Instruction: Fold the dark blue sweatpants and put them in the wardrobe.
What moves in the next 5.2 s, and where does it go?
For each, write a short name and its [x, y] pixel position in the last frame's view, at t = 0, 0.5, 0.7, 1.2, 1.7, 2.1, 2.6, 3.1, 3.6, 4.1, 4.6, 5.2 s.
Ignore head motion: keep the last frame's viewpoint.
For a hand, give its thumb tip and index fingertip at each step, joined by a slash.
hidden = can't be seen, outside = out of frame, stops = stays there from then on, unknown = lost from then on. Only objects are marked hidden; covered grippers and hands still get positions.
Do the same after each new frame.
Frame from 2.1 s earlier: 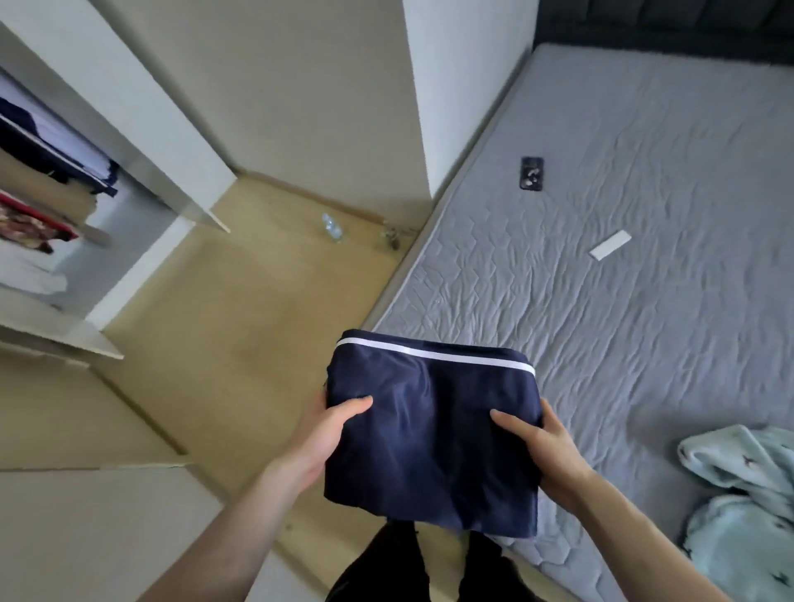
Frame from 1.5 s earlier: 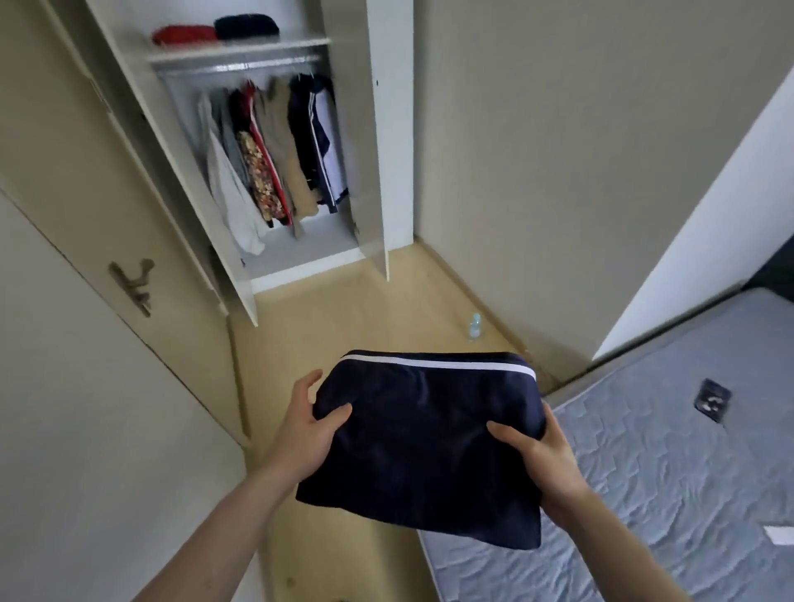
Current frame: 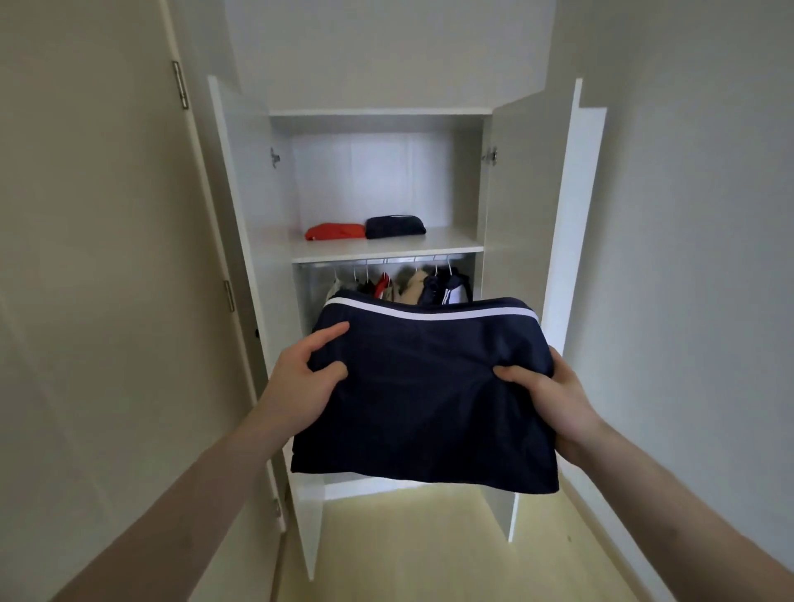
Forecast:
dark blue sweatpants with white stripe: [428, 395] [401, 301] [406, 285] [424, 249] [422, 232] [427, 224] [429, 230] [444, 224] [452, 226] [450, 224] stops
left hand: [340, 366]/[349, 320] [348, 282]/[355, 253] [358, 269]/[364, 244] [385, 236]/[388, 219] [389, 220]/[391, 207] [401, 216]/[401, 203] [411, 221]/[413, 208] [426, 217]/[429, 205] [415, 233]/[416, 220] [415, 234]/[414, 218] [413, 233]/[412, 228] [417, 235]/[422, 227]
right hand: [496, 371]/[508, 341] [446, 284]/[459, 268] [445, 270]/[457, 256] [452, 235]/[462, 227] [447, 224]/[453, 217] [450, 217]/[462, 210] [431, 234]/[442, 227] [444, 235]/[454, 231] [457, 231]/[465, 228] [456, 226]/[462, 223] [451, 228]/[457, 225] [432, 238]/[443, 228]

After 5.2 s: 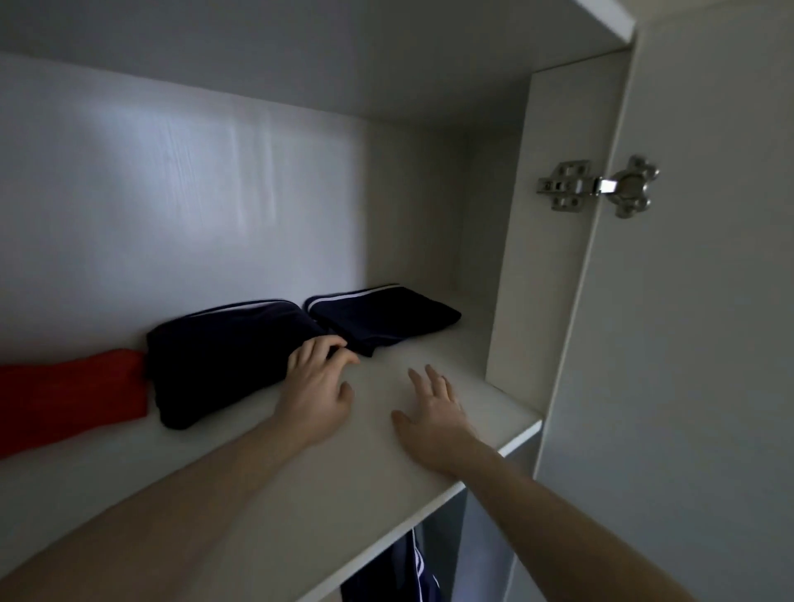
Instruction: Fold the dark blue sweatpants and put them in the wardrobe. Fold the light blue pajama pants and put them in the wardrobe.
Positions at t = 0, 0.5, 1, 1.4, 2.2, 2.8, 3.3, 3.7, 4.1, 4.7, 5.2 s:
left hand: [342, 396]/[352, 367] outside unknown
right hand: [396, 408]/[411, 364] outside unknown

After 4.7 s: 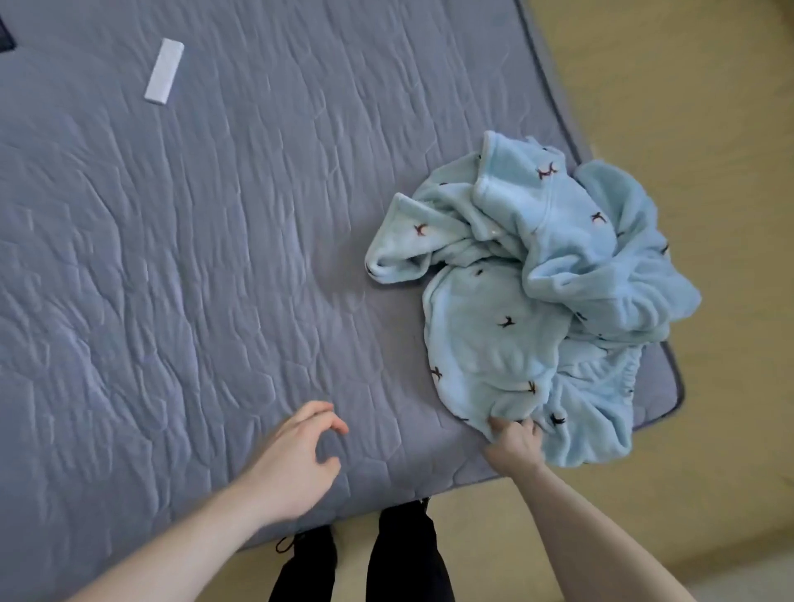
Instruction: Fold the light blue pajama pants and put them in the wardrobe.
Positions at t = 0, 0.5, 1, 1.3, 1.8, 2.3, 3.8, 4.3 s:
light blue patterned pajama pants: [521, 366] [530, 392] hidden hidden hidden hidden hidden hidden
left hand: [337, 452]/[349, 428] [259, 555]/[291, 453] unknown
right hand: [494, 445]/[487, 420] [514, 438]/[528, 453] unknown

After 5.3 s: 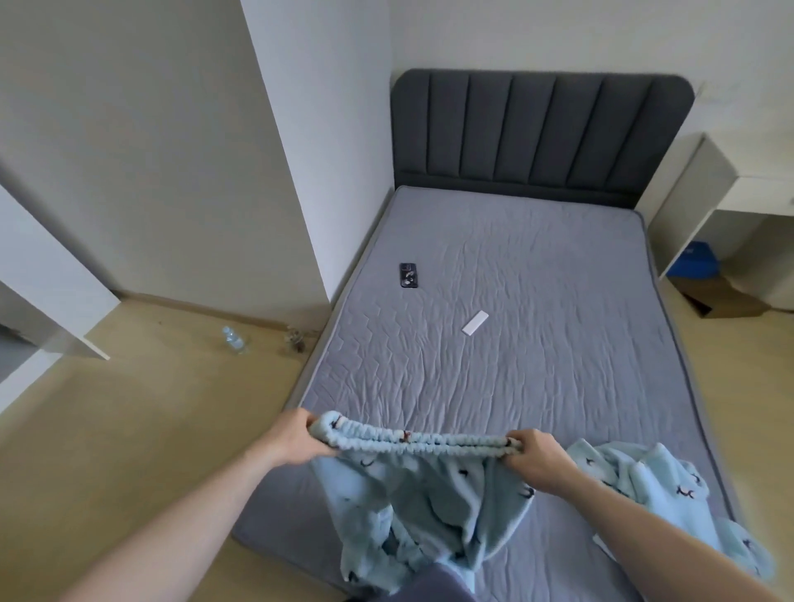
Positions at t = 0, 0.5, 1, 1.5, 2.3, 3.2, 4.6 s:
light blue patterned pajama pants: [422, 503] [400, 297] [407, 138] [410, 343] [403, 452] [400, 462] [440, 445]
left hand: [346, 456]/[327, 444] [333, 183]/[325, 195] [303, 36]/[307, 27] [342, 376]/[342, 358] [309, 556]/[315, 549] [310, 549]/[313, 542] [394, 451]/[400, 446]
right hand: [513, 460]/[518, 465] [520, 213]/[518, 218] [571, 34]/[553, 21] [492, 388]/[483, 381] outside/[422, 590] [394, 546]/[391, 527] [428, 460]/[437, 455]

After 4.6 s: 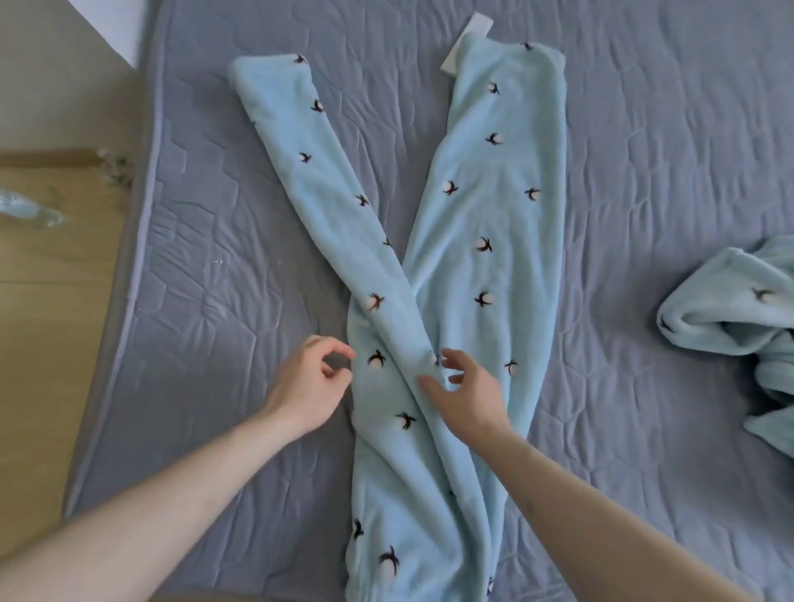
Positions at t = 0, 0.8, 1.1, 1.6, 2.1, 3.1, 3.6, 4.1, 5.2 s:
light blue patterned pajama pants: [440, 335] [465, 297] [458, 278] [464, 237] [472, 240] [474, 254] [472, 299] [467, 327] [504, 316]
left hand: [341, 374]/[353, 361] [350, 271]/[304, 240] [386, 271]/[308, 242] [391, 269]/[301, 241] [389, 268]/[295, 241] [387, 270]/[300, 236] [377, 290]/[314, 263] [404, 511]/[391, 501] [397, 389]/[416, 403]
right hand: [422, 375]/[438, 354] [516, 367]/[538, 341] [443, 246]/[468, 218] [545, 139]/[542, 140] [480, 115]/[522, 94] [454, 280]/[475, 244] [490, 377]/[516, 337] [474, 501]/[505, 492] [566, 415]/[544, 426]

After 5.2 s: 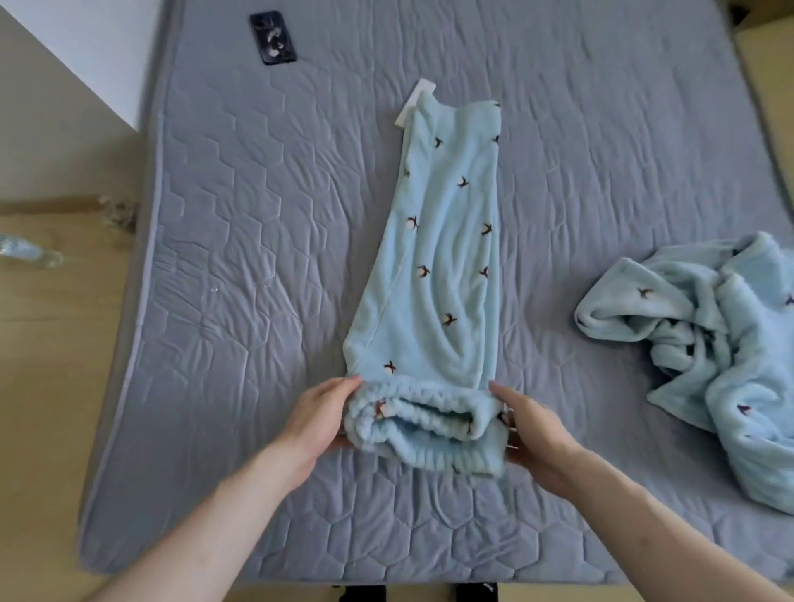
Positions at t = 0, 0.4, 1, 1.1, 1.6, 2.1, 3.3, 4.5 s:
light blue patterned pajama pants: [437, 317] [434, 287] [432, 286] [432, 290] [428, 437] [433, 408] [436, 337] [449, 461]
left hand: [359, 374]/[374, 385] [365, 303]/[364, 300] [392, 357]/[374, 354] [388, 367]/[371, 364] [364, 563]/[332, 550] [350, 419]/[355, 423] [436, 413]/[415, 415] [399, 463]/[386, 436]
right hand: [486, 387]/[474, 398] [483, 317]/[498, 313] [454, 353]/[469, 359] [458, 361]/[471, 365] [457, 557]/[475, 566] [498, 448]/[501, 431] [470, 398]/[482, 403] [510, 478]/[532, 450]

